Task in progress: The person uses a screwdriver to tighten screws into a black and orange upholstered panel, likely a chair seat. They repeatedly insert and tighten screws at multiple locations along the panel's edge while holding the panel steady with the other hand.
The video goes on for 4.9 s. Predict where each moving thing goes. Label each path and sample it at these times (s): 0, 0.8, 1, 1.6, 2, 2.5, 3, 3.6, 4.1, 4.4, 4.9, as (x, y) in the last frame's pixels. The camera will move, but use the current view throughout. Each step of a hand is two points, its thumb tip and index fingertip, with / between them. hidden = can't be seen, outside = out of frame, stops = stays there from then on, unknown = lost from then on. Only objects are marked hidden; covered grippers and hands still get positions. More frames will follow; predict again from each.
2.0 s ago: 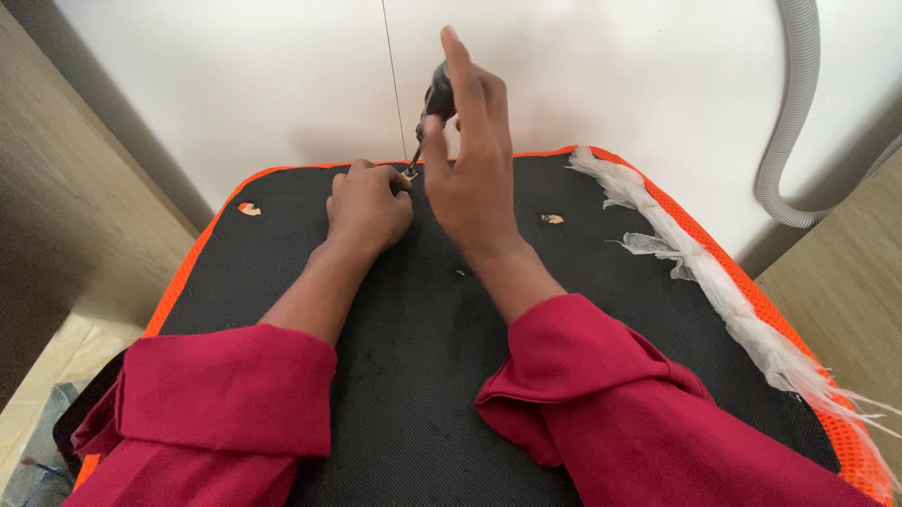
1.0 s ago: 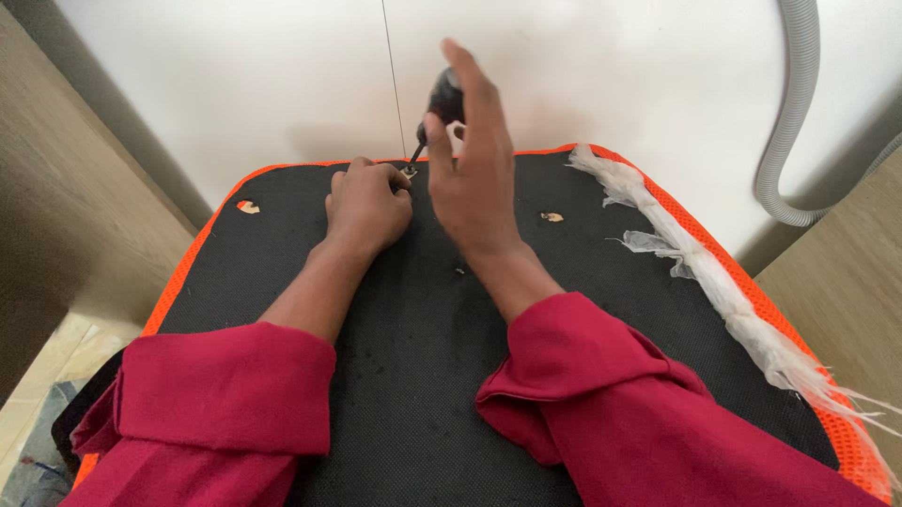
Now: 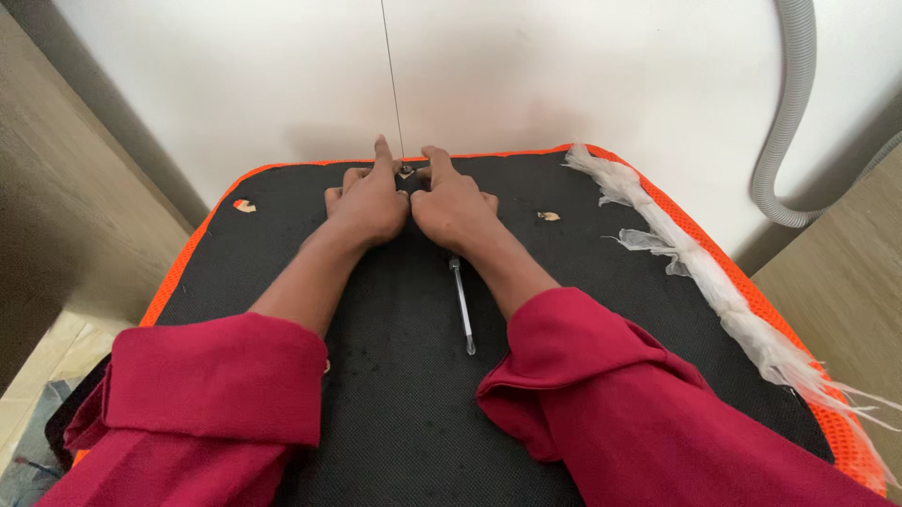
left hand: (405, 197)/(378, 140) (403, 197)/(382, 143) (402, 193)/(386, 149) (410, 199)/(394, 154) (409, 199)/(393, 154) (414, 196)/(369, 130) (413, 200)/(378, 137) (413, 198)/(375, 135) (414, 199)/(381, 137) (414, 198)/(377, 139) (415, 197)/(378, 131)

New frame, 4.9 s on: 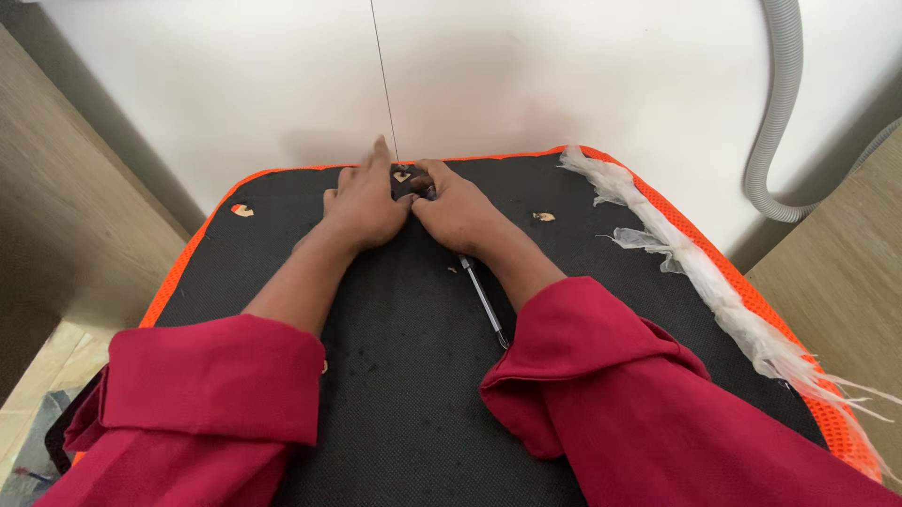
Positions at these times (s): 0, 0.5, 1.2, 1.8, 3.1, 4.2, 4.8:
left hand: (412, 202)/(375, 137) (411, 200)/(375, 135) (402, 190)/(385, 151) (399, 182)/(380, 143) (404, 196)/(367, 140) (395, 184)/(365, 136) (397, 190)/(364, 142)
right hand: (417, 202)/(421, 162) (418, 203)/(420, 163) (421, 207)/(419, 167) (421, 204)/(418, 168) (422, 204)/(418, 174) (424, 208)/(421, 181) (416, 205)/(428, 133)

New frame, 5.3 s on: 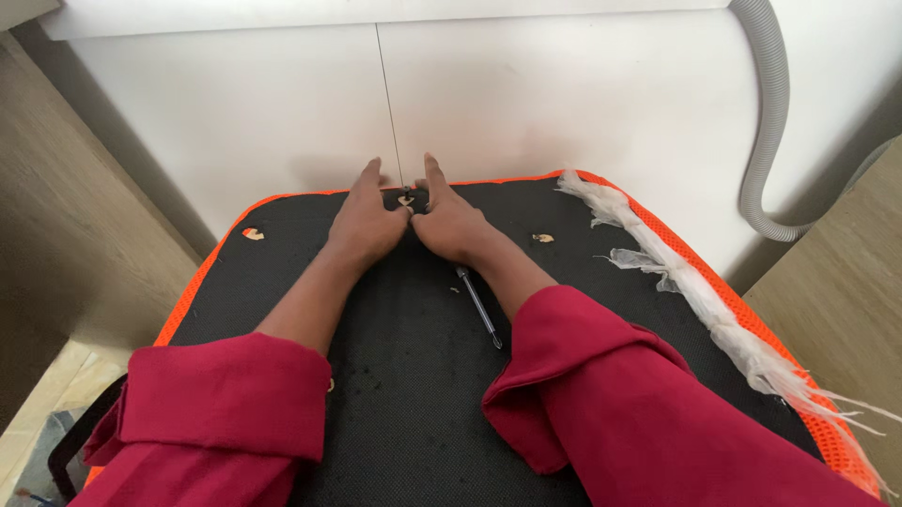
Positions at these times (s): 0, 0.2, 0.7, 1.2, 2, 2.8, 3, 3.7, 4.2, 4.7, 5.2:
screwdriver with black and red handle: (461, 270) (461, 270) (463, 270) (467, 265) (467, 265) (466, 274) (467, 276) (469, 277) (468, 282) (482, 292) (473, 242)
left hand: (405, 208)/(370, 157) (403, 203)/(377, 160) (411, 214)/(379, 155) (411, 212)/(392, 171) (406, 212)/(388, 158) (404, 179)/(387, 181) (403, 180)/(399, 178) (404, 182)/(398, 174) (406, 185)/(392, 183) (394, 208)/(391, 201) (402, 215)/(407, 213)
right hand: (419, 220)/(434, 149) (419, 220)/(433, 150) (415, 215)/(433, 149) (413, 214)/(429, 147) (423, 214)/(433, 147) (433, 213)/(427, 183) (435, 213)/(428, 185) (438, 216)/(430, 189) (435, 217)/(427, 190) (440, 193)/(445, 193) (412, 190)/(418, 179)

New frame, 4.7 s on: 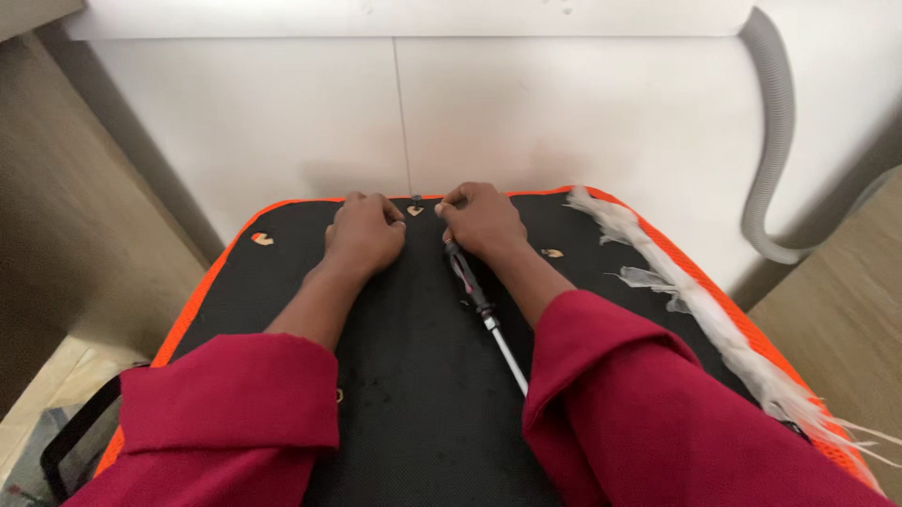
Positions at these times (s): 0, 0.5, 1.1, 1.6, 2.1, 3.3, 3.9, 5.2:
screwdriver with black and red handle: (486, 314) (480, 263) stops
left hand: (399, 226)/(395, 219) (407, 234)/(411, 232) (368, 223)/(376, 222) (358, 226)/(374, 222) (359, 222)/(377, 218) (329, 231)/(351, 224) (338, 224)/(359, 222) (341, 227)/(361, 223)
right hand: (444, 213)/(449, 213) (416, 209)/(423, 198) (416, 201)/(418, 199) (414, 206)/(435, 191) (416, 203)/(426, 200) (410, 206)/(426, 198) (408, 204)/(430, 187) (410, 204)/(421, 181)

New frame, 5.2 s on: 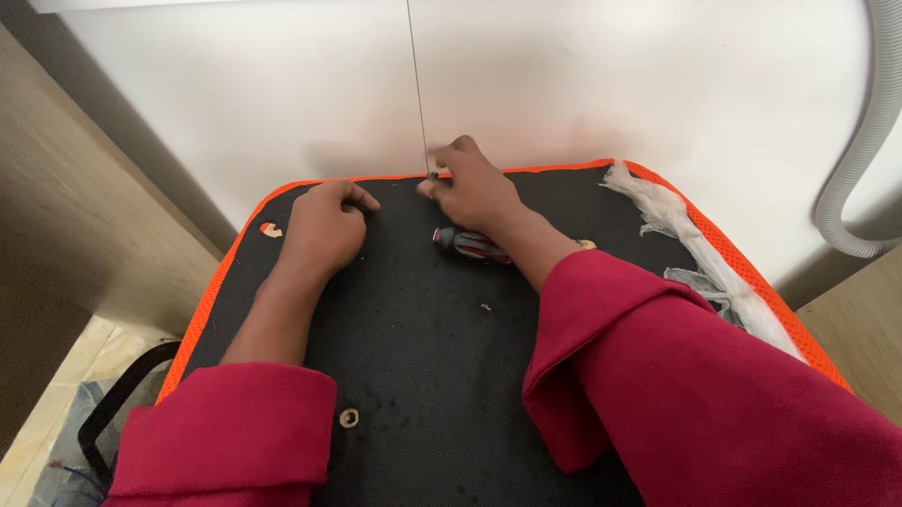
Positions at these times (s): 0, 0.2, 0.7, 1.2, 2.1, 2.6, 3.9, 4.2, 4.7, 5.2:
screwdriver with black and red handle: (500, 253) (500, 253) (500, 253) (500, 253) (501, 260) (521, 261) (414, 258) (423, 254) (432, 273) (418, 297)
small dark screw: (433, 177) (434, 178) (446, 160) (405, 200) hidden hidden hidden hidden hidden hidden
black and orange chair seat: (471, 369) (471, 369) (471, 369) (471, 369) (471, 369) (457, 342) (331, 338) stops
left hand: (347, 212)/(368, 207) (347, 214)/(370, 206) (350, 213)/(370, 206) (413, 216)/(407, 202) (395, 205)/(405, 208) (408, 211)/(407, 208) (279, 244)/(281, 240) (298, 230)/(300, 225) (348, 235)/(351, 229) (392, 178)/(393, 183)
right hand: (419, 185)/(430, 158) (427, 177)/(438, 178) (445, 156)/(445, 151) (396, 196)/(418, 204) (427, 259)/(436, 232) (596, 187)/(605, 165) (367, 271)/(375, 244) (374, 263)/(387, 232) (394, 228)/(424, 194) (404, 216)/(421, 212)

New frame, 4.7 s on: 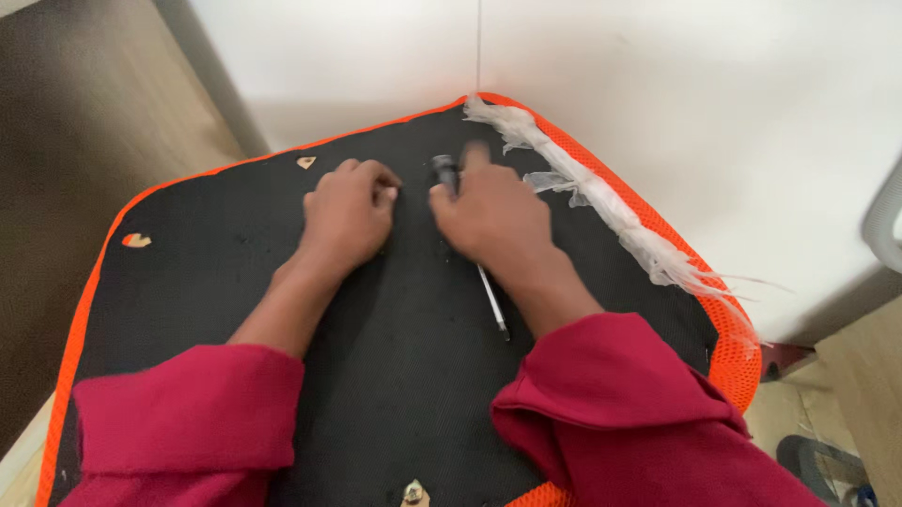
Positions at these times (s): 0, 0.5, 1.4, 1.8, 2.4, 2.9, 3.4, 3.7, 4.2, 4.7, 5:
screwdriver with black and red handle: (471, 242) (455, 265) (447, 271) (443, 268) (423, 264) (401, 262) stops
small dark screw: hidden hidden hidden hidden (464, 163) (449, 161) (447, 161) (445, 166) stops
left hand: (388, 193)/(391, 187) (441, 136)/(440, 142) (443, 145)/(443, 151) (433, 168)/(432, 175) (438, 211)/(442, 177) (419, 192)/(436, 191) stops
right hand: (438, 191)/(472, 157) (449, 179)/(467, 176) (433, 197)/(440, 190) (450, 174)/(453, 171) (468, 152)/(470, 158) (456, 161)/(456, 146) (444, 163)/(449, 157) (443, 159)/(453, 155) (440, 153)/(460, 157) (434, 149)/(451, 157) (434, 153)/(452, 159)

